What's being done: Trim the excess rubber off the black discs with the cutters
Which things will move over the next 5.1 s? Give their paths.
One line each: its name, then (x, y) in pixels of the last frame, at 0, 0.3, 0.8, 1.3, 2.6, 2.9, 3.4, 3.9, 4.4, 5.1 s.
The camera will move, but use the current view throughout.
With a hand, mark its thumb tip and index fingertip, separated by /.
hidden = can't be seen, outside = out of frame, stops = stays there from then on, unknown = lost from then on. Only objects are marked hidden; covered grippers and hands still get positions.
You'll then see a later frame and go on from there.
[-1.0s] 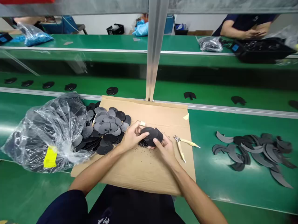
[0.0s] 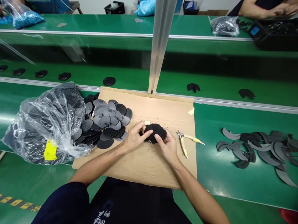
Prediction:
stack of black rubber discs: (155, 133) (155, 134) (153, 137) (152, 141) (150, 144) (150, 146) (147, 152) (148, 155) (147, 155) (149, 151)
yellow-handled cutters: (186, 139) (186, 139) (186, 139) (186, 139) (184, 140) (188, 143) (168, 158) (166, 158) (167, 157) (169, 155)
left hand: (152, 129)/(149, 127) (153, 131)/(149, 131) (156, 138)/(156, 134) (155, 142)/(157, 136) (152, 143)/(155, 137) (152, 147)/(153, 140) (149, 148)/(152, 147) (147, 150)/(151, 150) (151, 154)/(152, 149) (155, 158)/(155, 148)
right hand: (155, 134)/(154, 129) (155, 133)/(156, 131) (155, 137)/(154, 135) (154, 141)/(151, 139) (178, 146)/(185, 132) (187, 147)/(187, 137) (162, 161)/(164, 147) (161, 160)/(165, 148) (164, 155)/(166, 149) (157, 152)/(159, 150)

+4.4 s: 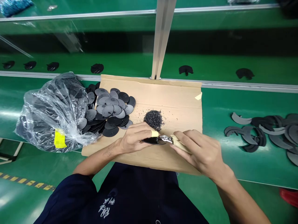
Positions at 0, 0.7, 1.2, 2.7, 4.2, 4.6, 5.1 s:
stack of black rubber discs: (155, 141) (156, 137) (153, 146) (158, 140) (151, 136) (153, 135) (162, 133)
yellow-handled cutters: (175, 142) (179, 140) (177, 145) (174, 138) (180, 135) (172, 143) (176, 144)
left hand: (158, 140)/(160, 135) (163, 143)/(162, 134) (159, 141)/(160, 141) (154, 135)/(160, 133) (151, 135)/(156, 128) (155, 136)/(157, 130) (158, 135)/(160, 130)
right hand: (173, 140)/(175, 134) (165, 137)/(167, 136) (164, 141)/(165, 141) (173, 133)/(170, 128) (179, 132)/(175, 130) (170, 137)/(167, 135) (174, 140)/(168, 136)

